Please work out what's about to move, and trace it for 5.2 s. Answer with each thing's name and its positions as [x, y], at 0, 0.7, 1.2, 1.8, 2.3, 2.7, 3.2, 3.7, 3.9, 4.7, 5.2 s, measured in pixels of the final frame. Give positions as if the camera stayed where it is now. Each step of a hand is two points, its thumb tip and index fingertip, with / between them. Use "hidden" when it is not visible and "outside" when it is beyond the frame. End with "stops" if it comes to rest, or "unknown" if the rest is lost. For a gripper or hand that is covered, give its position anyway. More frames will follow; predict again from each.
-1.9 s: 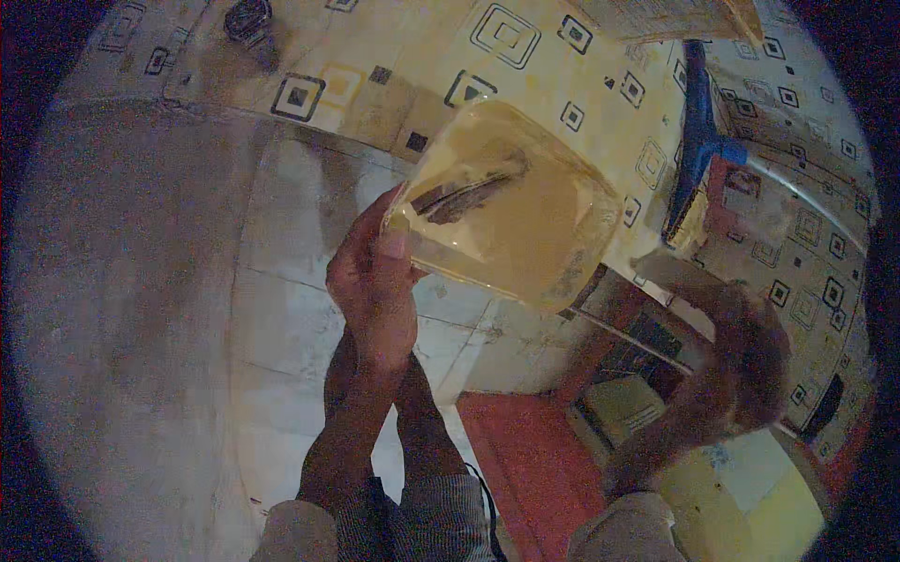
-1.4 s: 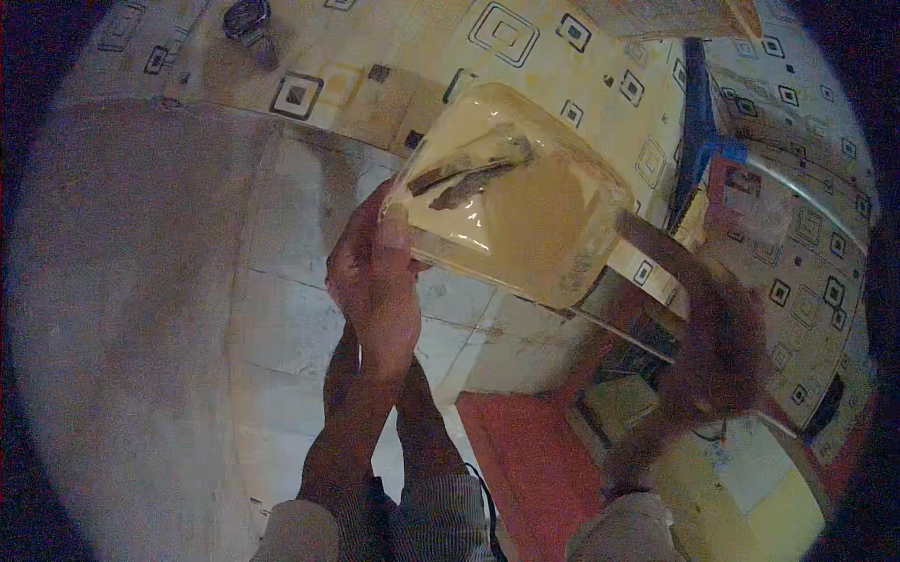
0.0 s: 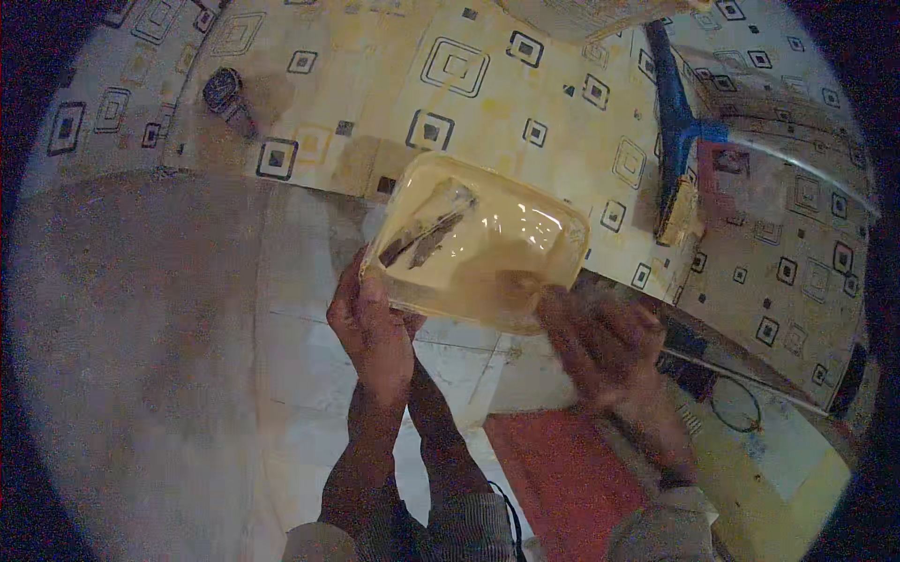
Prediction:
rectangular plastic paint tray: [475, 244] [469, 248] [469, 240] [493, 196] [487, 193] [492, 198] [490, 203] [494, 202] [487, 201] [485, 198] [491, 194]
small paintbrush: [551, 298] [539, 241] [537, 253] [571, 202] [554, 216] [561, 201] [552, 210] [535, 210] [491, 212] [535, 247] [500, 192]
left hand: [387, 268]/[377, 246] [362, 277]/[366, 253] [360, 269]/[370, 246] [401, 229]/[389, 204] [405, 221]/[393, 201] [408, 218]/[398, 201] [411, 231]/[399, 212] [412, 226]/[400, 209] [400, 228]/[387, 213] [401, 228]/[392, 210] [406, 216]/[394, 202]
right hand: [575, 338]/[553, 307] [568, 284]/[543, 248] [564, 295]/[539, 257] [590, 241]/[578, 202] [559, 239]/[559, 220] [559, 226]/[558, 195] [549, 240]/[557, 184] [539, 239]/[536, 203] [496, 247]/[487, 201] [547, 286]/[538, 236] [498, 220]/[504, 192]

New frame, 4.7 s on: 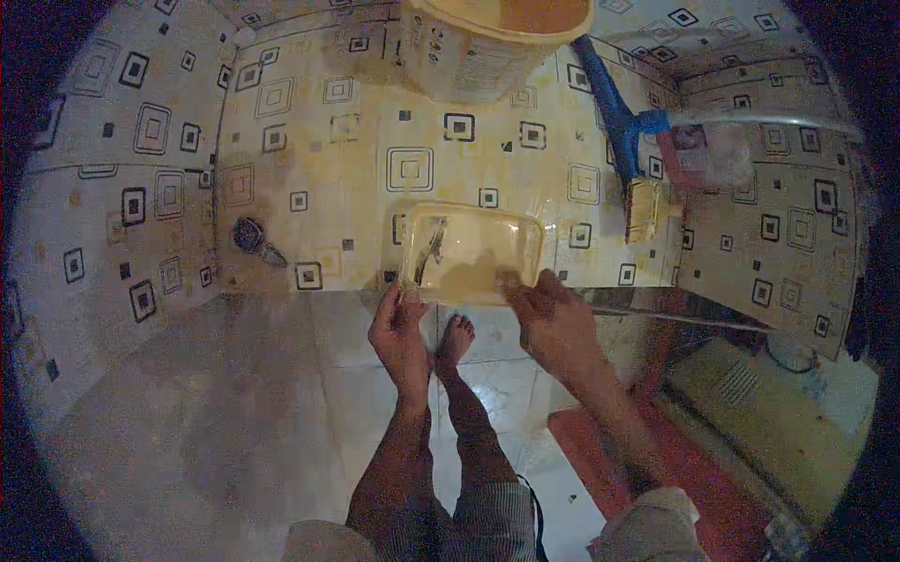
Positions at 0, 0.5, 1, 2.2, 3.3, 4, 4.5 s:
small paintbrush: [515, 287] [476, 253] [516, 251] [497, 280] [477, 240] [491, 296] [471, 248]
right hand: [532, 314]/[514, 279] [481, 274]/[478, 252] [524, 271]/[517, 234] [503, 306]/[500, 274] [486, 260]/[478, 235] [501, 309]/[497, 295] [477, 263]/[471, 248]

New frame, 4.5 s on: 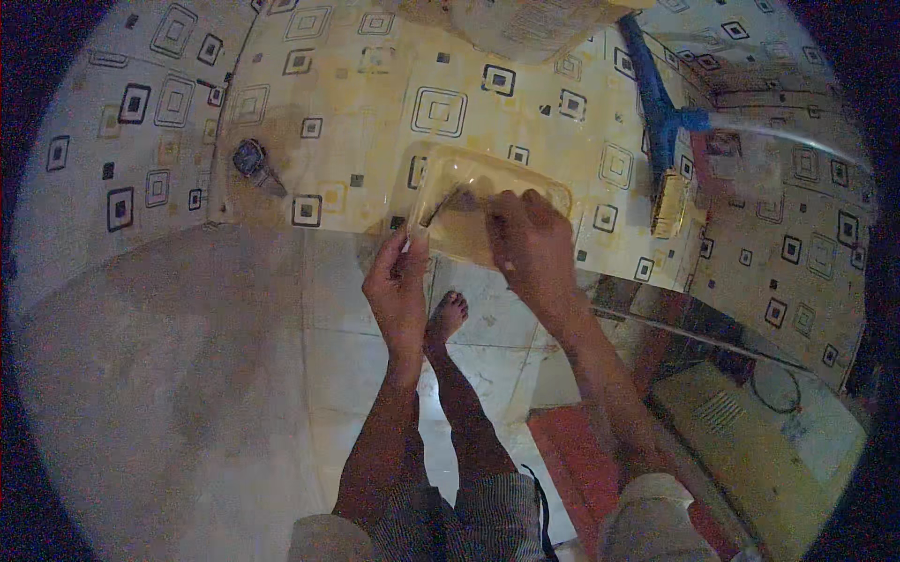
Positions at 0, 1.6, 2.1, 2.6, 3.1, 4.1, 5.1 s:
small paintbrush: [492, 207] [498, 212] [551, 193] [529, 177] [521, 170] [577, 251] [584, 250]
left hand: [420, 242]/[406, 227] [421, 243]/[409, 232] [423, 242]/[407, 220] [423, 246]/[408, 223] [429, 247]/[416, 225] [440, 245]/[425, 224] [489, 270]/[427, 254]
right hand: [495, 224]/[492, 206] [507, 229]/[509, 219] [551, 198]/[572, 213] [531, 168]/[552, 175] [524, 160]/[540, 160] [584, 258]/[600, 268] [589, 260]/[606, 260]

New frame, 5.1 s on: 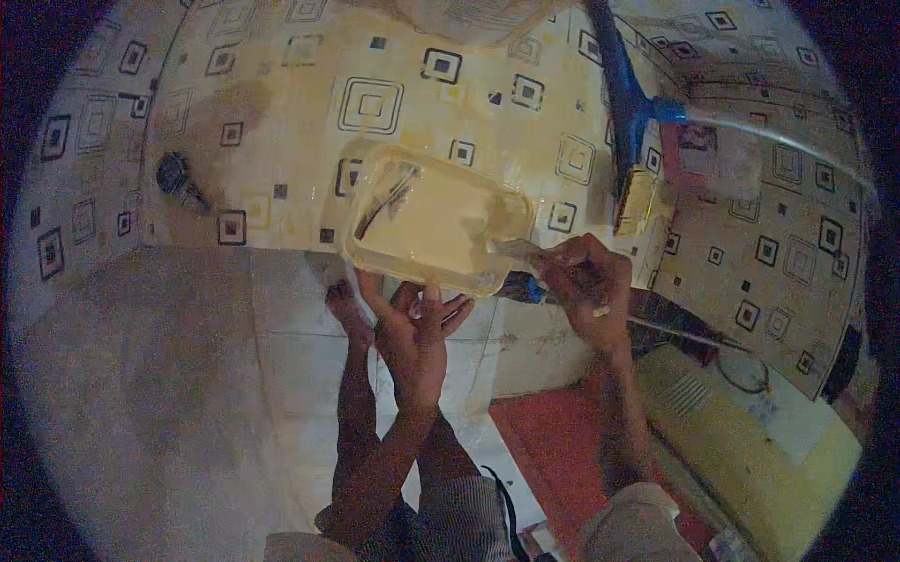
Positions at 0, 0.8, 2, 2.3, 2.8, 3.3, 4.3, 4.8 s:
rectangular plastic paint tray: [437, 221] [413, 217] [444, 218] [435, 217] [435, 214] [439, 217] [449, 221] [450, 220]
small paintbrush: [537, 256] [523, 249] [560, 182] [515, 178] [517, 179] [495, 167] [407, 157] [527, 213]
left hand: [430, 283]/[364, 265] [405, 292]/[312, 264] [382, 267]/[333, 220] [381, 265]/[338, 217] [382, 267]/[352, 221] [385, 274]/[359, 223] [396, 275]/[361, 219] [396, 278]/[362, 220]
right hand: [544, 267]/[563, 267] [518, 271]/[534, 276] [558, 181]/[576, 189] [526, 181]/[535, 200] [523, 179]/[535, 202] [498, 181]/[516, 207] [413, 156]/[437, 177] [522, 209]/[560, 226]

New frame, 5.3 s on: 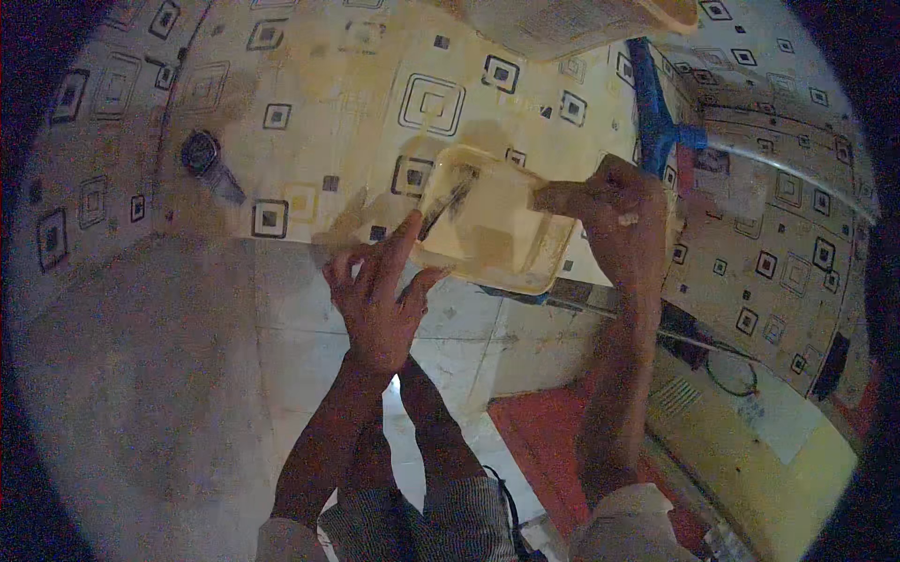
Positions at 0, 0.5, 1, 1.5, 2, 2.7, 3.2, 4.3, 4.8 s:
small paintbrush: [565, 200] [547, 181] [521, 176] [466, 162] [458, 194] [439, 223] [494, 228] [566, 279] [579, 308]
left hand: [438, 272]/[415, 215] [444, 273]/[419, 218] [435, 271]/[415, 218] [441, 270]/[418, 215] [443, 270]/[404, 208] [437, 266]/[391, 198] [428, 266]/[392, 197] [479, 309]/[464, 289] [459, 295]/[472, 279]
right hand: [559, 197]/[585, 203] [547, 177]/[570, 169] [521, 174]/[544, 167] [473, 155]/[489, 156] [486, 219]/[469, 200] [474, 257]/[433, 231] [519, 252]/[517, 229] [580, 297]/[581, 313] [587, 326]/[578, 317]

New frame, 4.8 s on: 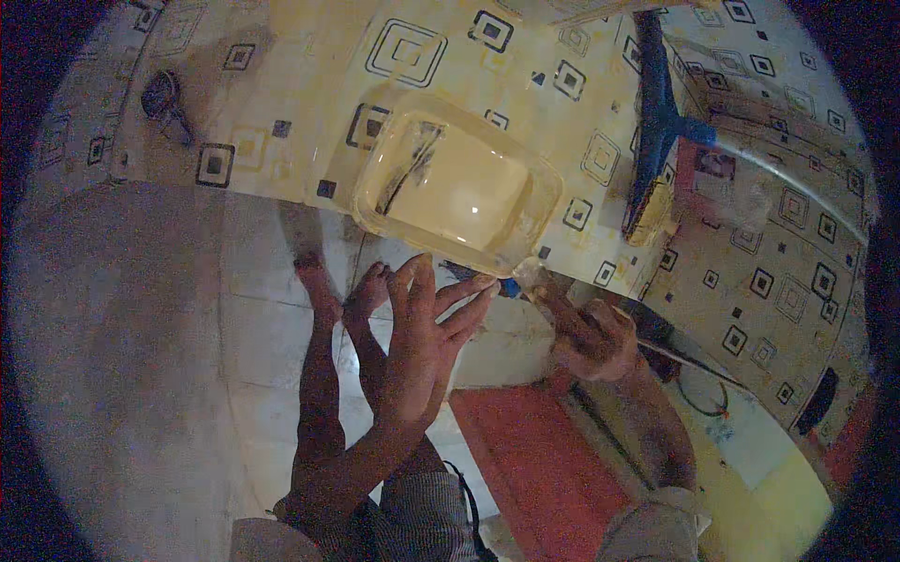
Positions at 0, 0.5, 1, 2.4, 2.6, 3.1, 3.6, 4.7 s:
small paintbrush: [557, 303] [560, 258] [608, 233] [544, 195] [485, 206] [536, 193] [548, 233] [555, 289]
left hand: [415, 271]/[435, 255] [405, 283]/[437, 260] [420, 266]/[380, 231] [412, 236]/[373, 191] [409, 236]/[374, 192] [401, 241]/[365, 203] [511, 306]/[503, 253] [483, 292]/[495, 258]
right hand: [564, 325]/[554, 313] [575, 307]/[575, 274] [596, 255]/[613, 248] [553, 236]/[536, 188] [494, 243]/[474, 198] [532, 214]/[535, 192] [559, 248]/[569, 244] [550, 291]/[572, 268]

